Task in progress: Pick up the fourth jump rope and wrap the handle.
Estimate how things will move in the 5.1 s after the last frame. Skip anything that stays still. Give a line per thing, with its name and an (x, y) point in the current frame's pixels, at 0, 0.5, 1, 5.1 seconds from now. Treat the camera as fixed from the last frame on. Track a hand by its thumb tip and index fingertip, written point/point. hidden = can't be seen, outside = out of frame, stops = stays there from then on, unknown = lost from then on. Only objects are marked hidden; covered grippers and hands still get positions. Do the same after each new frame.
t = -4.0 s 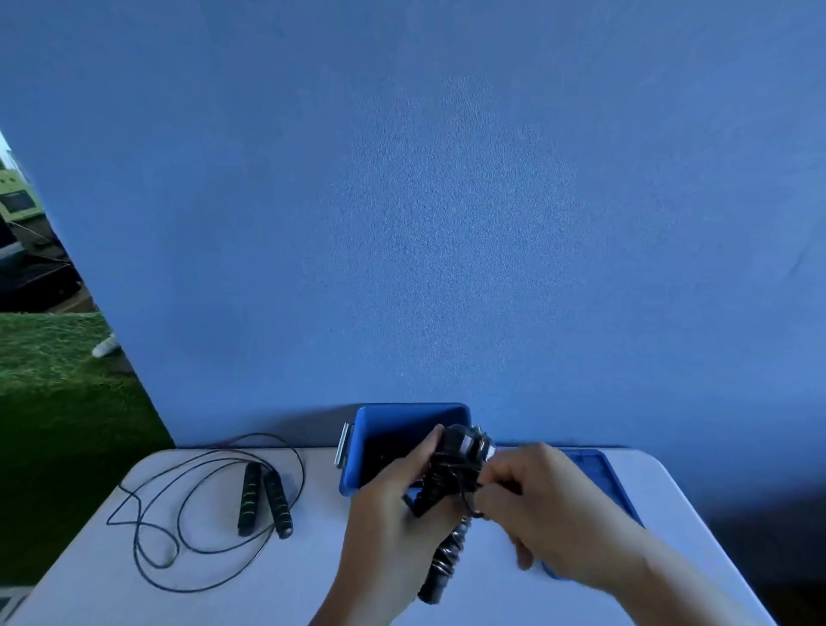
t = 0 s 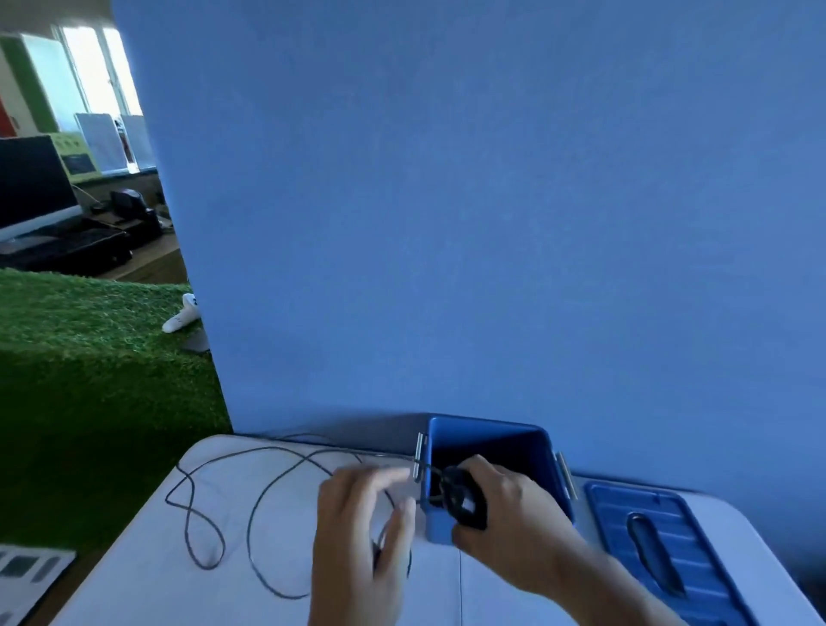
black jump rope with green-striped handles: (462, 497) (806, 583) outside outside
right hand: (458, 529)/(456, 483) (696, 583)/(674, 514) outside outside

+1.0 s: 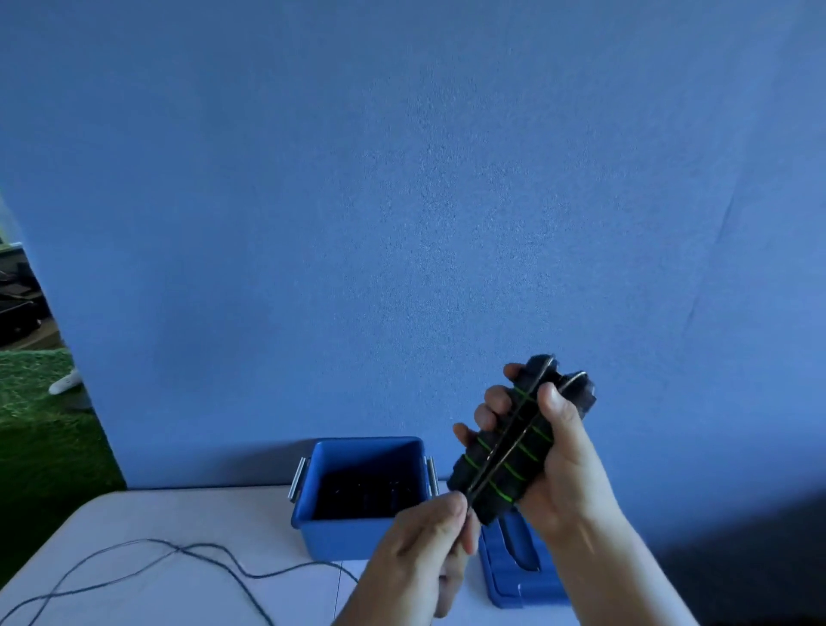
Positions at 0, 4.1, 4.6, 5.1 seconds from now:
black jump rope with green-striped handles: (520, 439) (469, 423) (456, 442) (430, 426)
left hand: (473, 500)/(481, 547) (448, 446)/(437, 520) (446, 468)/(429, 427) (400, 424)/(399, 431)
right hand: (540, 399)/(496, 374) (504, 379)/(481, 387) unknown

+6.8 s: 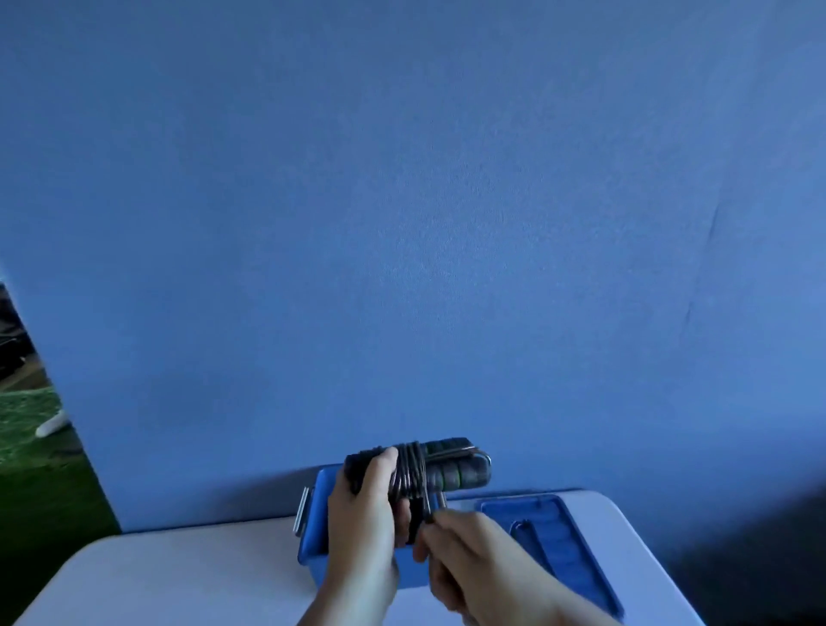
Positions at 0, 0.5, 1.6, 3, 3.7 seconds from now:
black jump rope with green-striped handles: (419, 470) (450, 509) (447, 488) hidden hidden
left hand: (392, 452)/(394, 470) (429, 482)/(427, 490) (435, 474)/(433, 488) unknown
right hand: (430, 532)/(429, 571) (474, 463)/(501, 471) (468, 424)/(493, 453) unknown

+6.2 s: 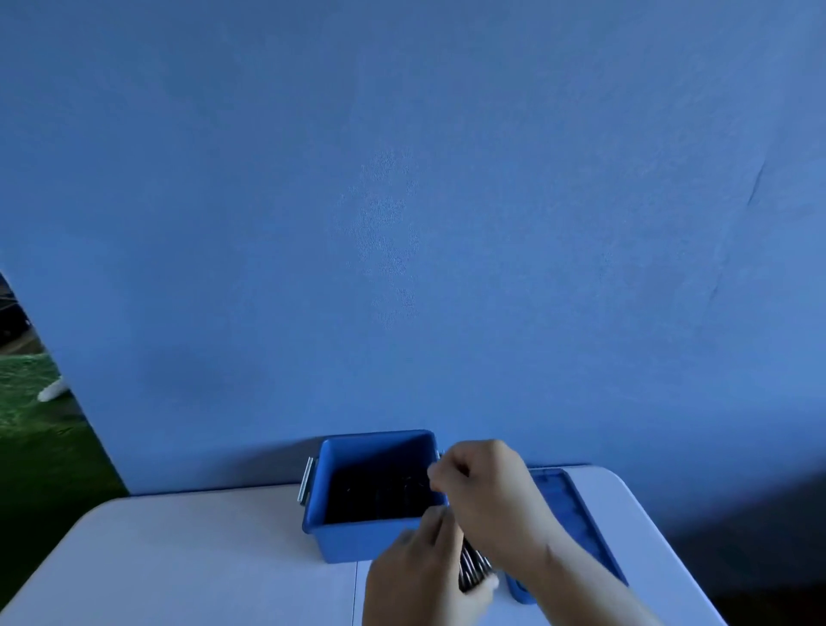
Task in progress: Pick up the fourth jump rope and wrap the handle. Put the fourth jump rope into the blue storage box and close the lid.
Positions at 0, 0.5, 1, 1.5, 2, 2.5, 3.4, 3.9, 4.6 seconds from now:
black jump rope with green-striped handles: (472, 564) (445, 497) (399, 463) (374, 479) (375, 494) (375, 494) outside outside outside
blue storage box: (376, 496) (376, 496) (376, 496) (376, 496) (382, 483) (388, 503) outside outside outside
right hand: (440, 470)/(464, 494) (466, 520)/(469, 535) (391, 474)/(391, 471) (386, 490)/(379, 492) (422, 451)/(419, 435) (446, 484)/(449, 467) (513, 616)/(523, 589) (528, 592)/(530, 568) (606, 559)/(616, 557)

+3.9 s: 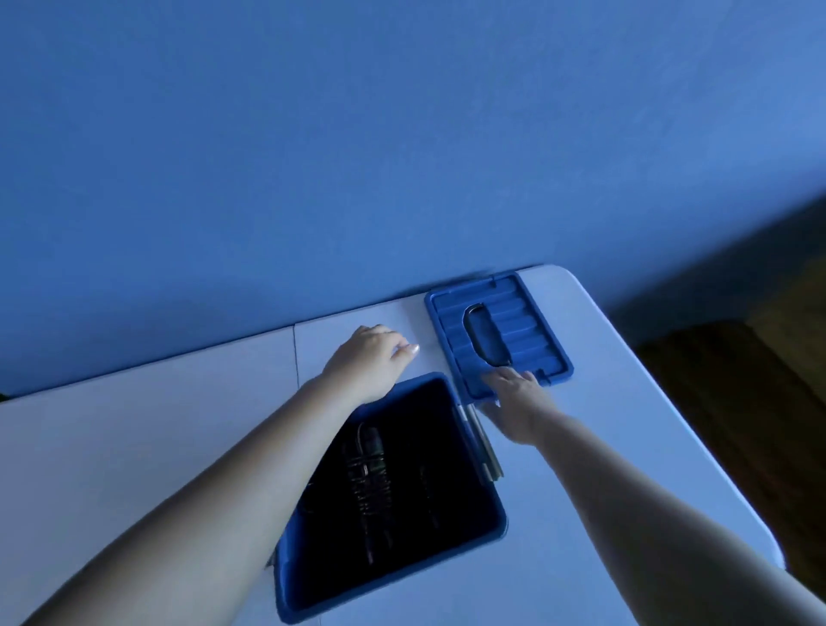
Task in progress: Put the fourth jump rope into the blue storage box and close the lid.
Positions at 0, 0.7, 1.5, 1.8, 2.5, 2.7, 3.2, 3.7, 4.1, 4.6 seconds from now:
blue ribbed lid with handle: (497, 333) (508, 342) (384, 456) (387, 473) stops
left hand: (410, 345)/(403, 356) (472, 328)/(455, 324) (290, 537)/(273, 477) (305, 567)/(279, 509) (243, 505)/(277, 520) (265, 506)/(288, 511) (291, 493)/(264, 471) (475, 477)/(441, 401) (478, 482)/(444, 404) (403, 529)/(347, 452)
right hand: (483, 401)/(485, 378) (561, 357)/(570, 352) (443, 514)/(457, 433) (453, 557)/(478, 531) (290, 570)/(281, 460) (291, 570)/(287, 454) (321, 506)/(329, 444) (499, 429)/(487, 429) (474, 437)/(486, 451) (460, 513)/(479, 420)

